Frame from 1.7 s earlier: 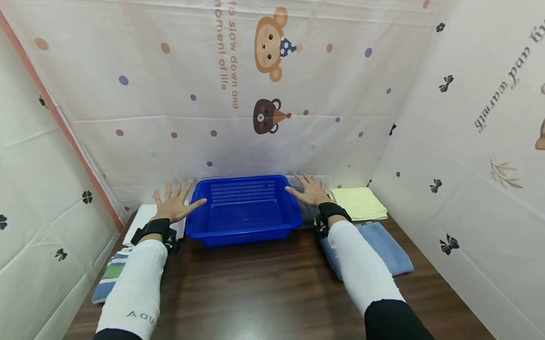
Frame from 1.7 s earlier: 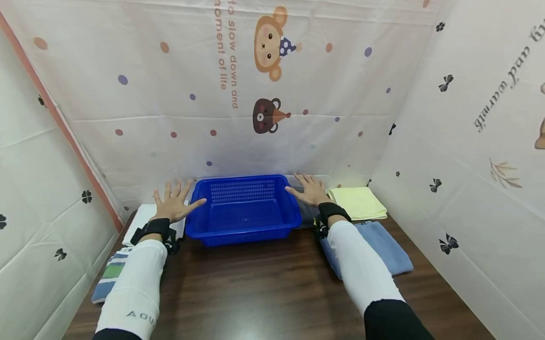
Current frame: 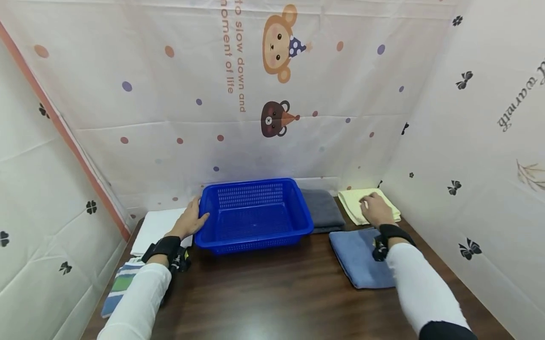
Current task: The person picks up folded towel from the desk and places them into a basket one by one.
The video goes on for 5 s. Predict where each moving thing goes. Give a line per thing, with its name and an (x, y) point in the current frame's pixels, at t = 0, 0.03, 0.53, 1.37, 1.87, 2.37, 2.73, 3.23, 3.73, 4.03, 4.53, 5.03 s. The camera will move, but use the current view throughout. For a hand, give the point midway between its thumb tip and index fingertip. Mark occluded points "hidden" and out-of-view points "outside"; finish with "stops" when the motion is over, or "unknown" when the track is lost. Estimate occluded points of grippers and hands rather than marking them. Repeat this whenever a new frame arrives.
plain blue folded towel: (364, 258) (364, 258) (362, 263) (358, 272) (331, 282) (296, 287) (265, 286) (266, 288) (265, 290) (263, 288) (249, 222) (240, 209)
left hand: (203, 206) (203, 206) (202, 208) (202, 208) (198, 205) (214, 267) (226, 288) (224, 289) (227, 292) (222, 284) (210, 214) (209, 199)

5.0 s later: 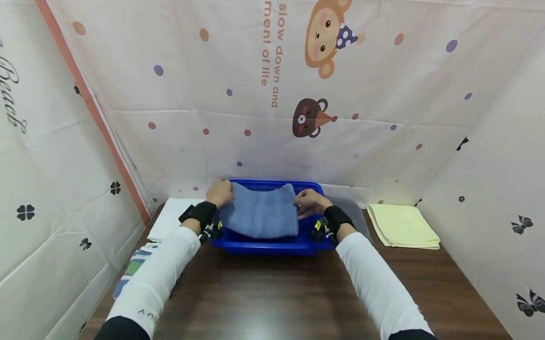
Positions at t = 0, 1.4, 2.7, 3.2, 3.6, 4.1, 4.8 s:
plain blue folded towel: (261, 212) (265, 224) stops
left hand: (230, 197) (241, 218) (217, 203) stops
right hand: (295, 207) (296, 219) (330, 213) (332, 216) (351, 211) (398, 222) unknown

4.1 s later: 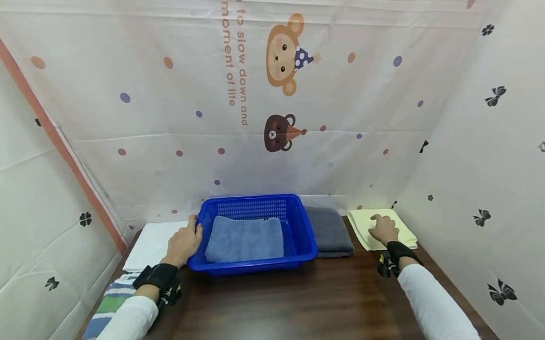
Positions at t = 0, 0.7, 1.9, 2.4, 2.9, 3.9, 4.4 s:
pale yellow folded towel: (381, 229) hidden (385, 264) (378, 287) (368, 315) (295, 318) (273, 318)

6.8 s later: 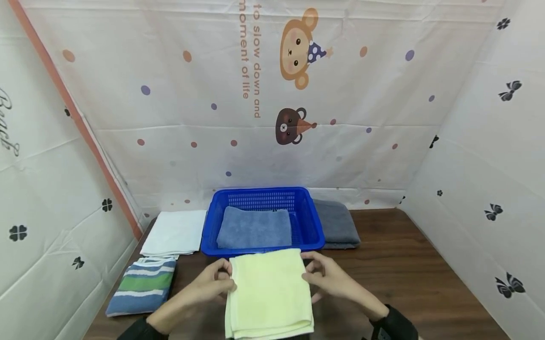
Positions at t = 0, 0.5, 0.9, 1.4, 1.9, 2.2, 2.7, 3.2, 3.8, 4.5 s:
pale yellow folded towel: (269, 294) (268, 199) (276, 210) (278, 215) (274, 234) stops
dark gray folded towel: (337, 224) (337, 224) (337, 224) (337, 224) (337, 224) (337, 224) (336, 226) (342, 243) (353, 279) (320, 302)
left hand: (235, 283) (245, 207) (250, 220) (260, 231) (249, 227) (209, 214) (211, 219) (210, 217) (214, 225) (225, 261)
right hand: (302, 267) (303, 197) (302, 207) (300, 213) (305, 214) (328, 202) (344, 221) (355, 237) (369, 269) (336, 285)

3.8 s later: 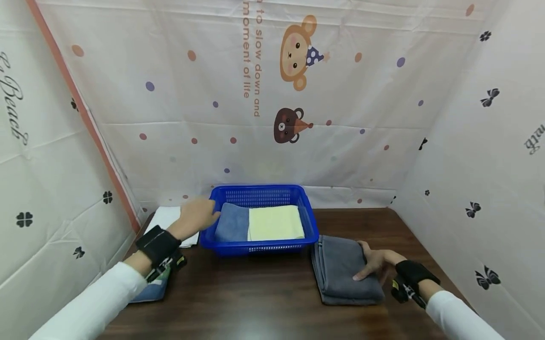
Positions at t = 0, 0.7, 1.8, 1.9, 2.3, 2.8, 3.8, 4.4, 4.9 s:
dark gray folded towel: (346, 270) (314, 293) (268, 290) (269, 291) (268, 289) (267, 288) (259, 291) (255, 239) (243, 203)
left hand: (214, 218) (224, 254) (236, 300) (238, 300) (241, 291) (243, 288) (233, 291) (228, 234) (225, 199)
right hand: (360, 262) (329, 279) (296, 271) (298, 275) (294, 283) (292, 284) (287, 282) (285, 224) (268, 193)

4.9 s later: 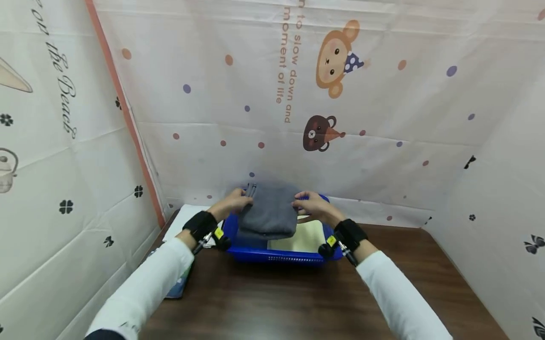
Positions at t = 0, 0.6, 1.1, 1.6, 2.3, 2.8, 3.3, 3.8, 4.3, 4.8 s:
dark gray folded towel: (269, 211) (263, 223) stops
blue, green and white striped towel: (178, 286) (178, 286) (178, 286) (178, 286) (171, 273) (183, 279) (229, 303) (270, 303) (286, 299) (288, 299)
left hand: (250, 204) (245, 218) (244, 215) (238, 227) (165, 251) (166, 281) (216, 301) (257, 300) (264, 289) (266, 293)
right hand: (294, 201) (277, 218) (279, 224) (291, 219) (328, 216) (329, 221) (326, 223) (299, 283) (305, 305) (300, 293)

